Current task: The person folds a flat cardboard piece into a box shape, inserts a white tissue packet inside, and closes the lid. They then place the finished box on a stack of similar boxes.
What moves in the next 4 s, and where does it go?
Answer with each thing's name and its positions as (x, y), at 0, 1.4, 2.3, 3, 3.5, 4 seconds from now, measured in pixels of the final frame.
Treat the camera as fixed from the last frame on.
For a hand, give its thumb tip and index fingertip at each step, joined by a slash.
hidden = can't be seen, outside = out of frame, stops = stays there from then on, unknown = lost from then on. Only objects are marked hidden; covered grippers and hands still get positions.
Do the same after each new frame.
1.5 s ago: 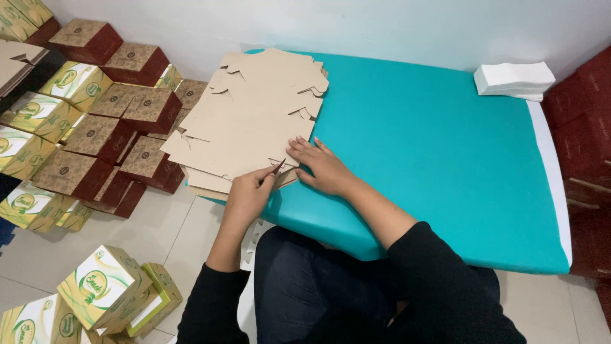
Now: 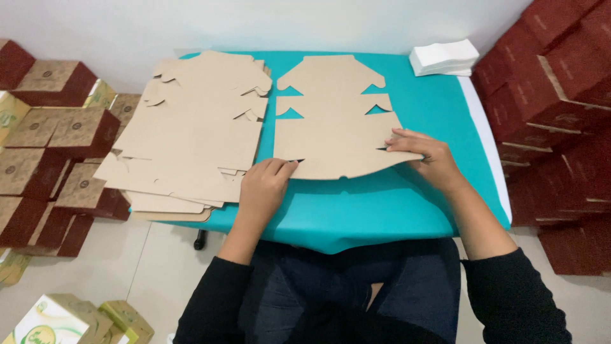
red and tan cardboard box blank: (334, 122) (353, 113) stops
left hand: (285, 172)/(294, 165) (306, 160)/(304, 156) (309, 138)/(297, 116) (343, 170)/(333, 144) (344, 169)/(329, 143) (322, 148)/(314, 140)
right hand: (395, 153)/(386, 148) (405, 155)/(397, 161) (392, 133)/(400, 129) (349, 174)/(342, 147) (391, 175)/(385, 147) (423, 157)/(434, 128)

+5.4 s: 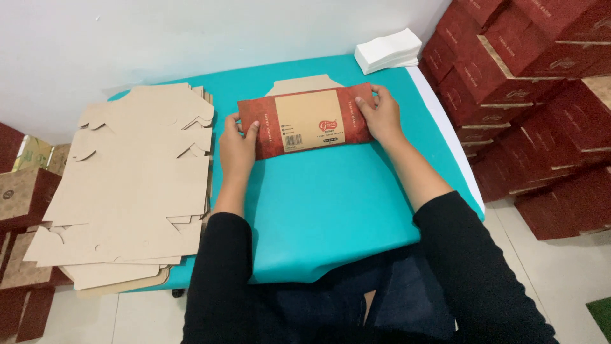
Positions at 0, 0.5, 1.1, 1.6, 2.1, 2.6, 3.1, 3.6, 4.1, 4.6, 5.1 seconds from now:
red and tan cardboard box blank: (307, 118) (306, 118) (309, 117) (308, 118) (310, 120) (317, 108) (309, 108) (308, 117) stops
left hand: (255, 124)/(242, 117) (282, 134)/(279, 128) (288, 147)/(278, 132) (289, 150)/(278, 130) (272, 144)/(249, 127) (245, 126)/(246, 120) (270, 135)/(259, 147) (278, 141)/(244, 112) (288, 154)/(285, 144) (294, 168)/(289, 143) (296, 169)/(283, 134)
right hand: (357, 99)/(367, 87) (340, 116)/(351, 106) (303, 164)/(294, 156) (349, 150)/(351, 154) (370, 132)/(384, 123) (391, 111)/(384, 122) (361, 132)/(371, 105) (352, 137)/(368, 114) (358, 146)/(378, 104) (313, 178)/(303, 167) (315, 176)/(311, 166)

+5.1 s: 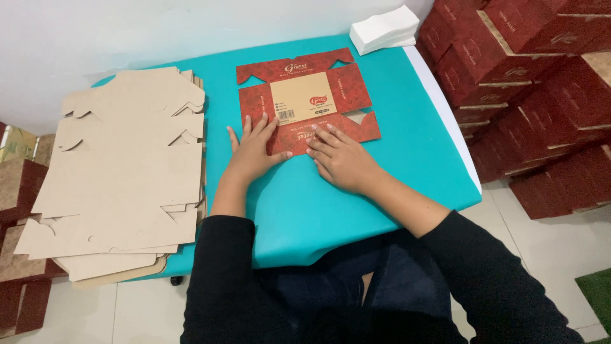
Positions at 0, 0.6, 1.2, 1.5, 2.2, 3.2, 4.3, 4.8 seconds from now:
red and tan cardboard box blank: (304, 102) (304, 100) (328, 99) (320, 107) (324, 114) (334, 123) (324, 130) (322, 130)
left hand: (293, 155)/(278, 119) (288, 167)/(248, 111) (288, 164)/(226, 101) (280, 153)/(274, 136) (274, 145)/(261, 121) (278, 204)/(266, 149) (252, 168)/(243, 163) (252, 172)/(235, 148)
right hand: (313, 161)/(308, 152) (361, 146)/(382, 117) (406, 113)/(404, 111) (398, 114)/(401, 107) (383, 83)/(381, 88) (317, 174)/(308, 169) (276, 167)/(282, 166) (274, 171)/(265, 171)

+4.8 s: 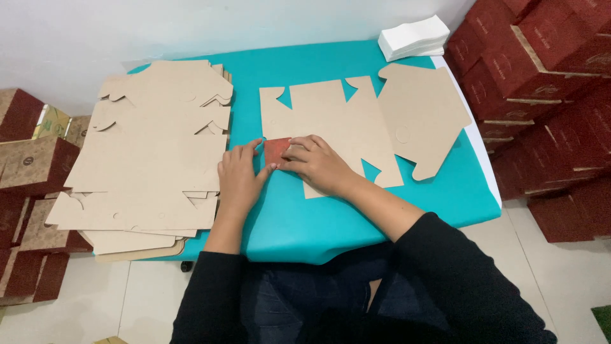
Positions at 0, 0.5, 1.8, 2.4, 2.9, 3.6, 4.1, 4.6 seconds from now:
red and tan cardboard box blank: (344, 132) (344, 131) (346, 132) (342, 128) (341, 125) (340, 122) stops
left hand: (273, 167)/(259, 142) (271, 166)/(260, 144) (287, 165)/(284, 162) (296, 178)/(292, 164) (298, 160)/(291, 158) (299, 162)/(297, 154) (299, 163)/(297, 152) (330, 159)/(332, 144)
right hand: (293, 168)/(285, 167) (301, 165)/(302, 164) (366, 164)/(350, 150) (357, 166)/(352, 159) (349, 153)/(359, 153) (314, 169)/(311, 165) (360, 162)/(357, 160) (396, 162)/(379, 149)

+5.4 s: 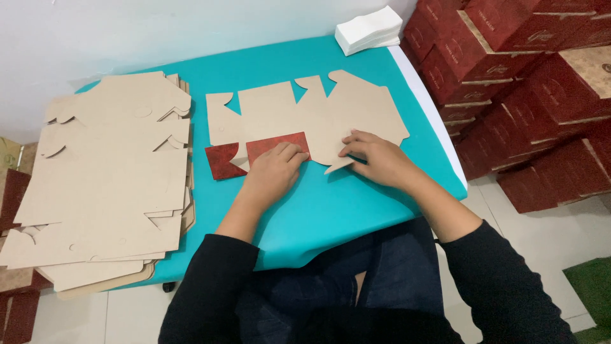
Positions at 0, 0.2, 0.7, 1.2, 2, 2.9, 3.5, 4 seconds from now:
left hand: (297, 166)/(304, 158) (301, 168)/(304, 158) (307, 173)/(310, 166) (308, 173)/(311, 165) (330, 153)/(327, 142) (349, 166)/(349, 152) (350, 166)/(348, 153) (354, 169)/(352, 149)
right hand: (350, 166)/(343, 158) (341, 149)/(346, 149) (337, 150)/(333, 147) (346, 152)/(342, 153) (400, 157)/(382, 136) (382, 141)/(386, 128) (363, 155)/(358, 154) (400, 148)/(394, 145)

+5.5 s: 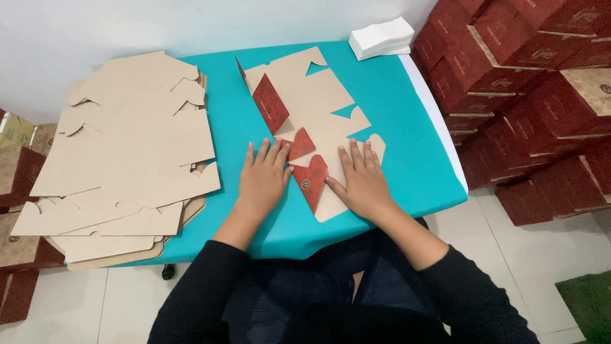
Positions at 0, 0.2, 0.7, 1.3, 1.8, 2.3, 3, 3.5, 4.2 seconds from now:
red and tan cardboard box blank: (311, 126) (314, 116) (319, 116) (316, 114) (318, 113) (315, 113) (335, 147) (335, 125) (335, 132)
stack of white tissues: (381, 38) (381, 38) (381, 38) (381, 38) (381, 38) (381, 38) (396, 43) (398, 41) (393, 41)
left hand: (294, 167)/(288, 147) (301, 171)/(289, 143) (303, 201)/(295, 183) (293, 188)/(290, 181) (294, 189)/(291, 181) (298, 195)/(297, 189) (237, 169)/(243, 151) (205, 178)/(212, 159) (249, 187)/(239, 159)
right hand: (326, 178)/(341, 151) (312, 164)/(336, 141) (348, 195)/(340, 175) (336, 182)/(325, 178) (356, 191)/(343, 180) (370, 170)/(356, 159) (323, 191)/(322, 161) (305, 158)/(315, 136) (301, 186)/(303, 164)

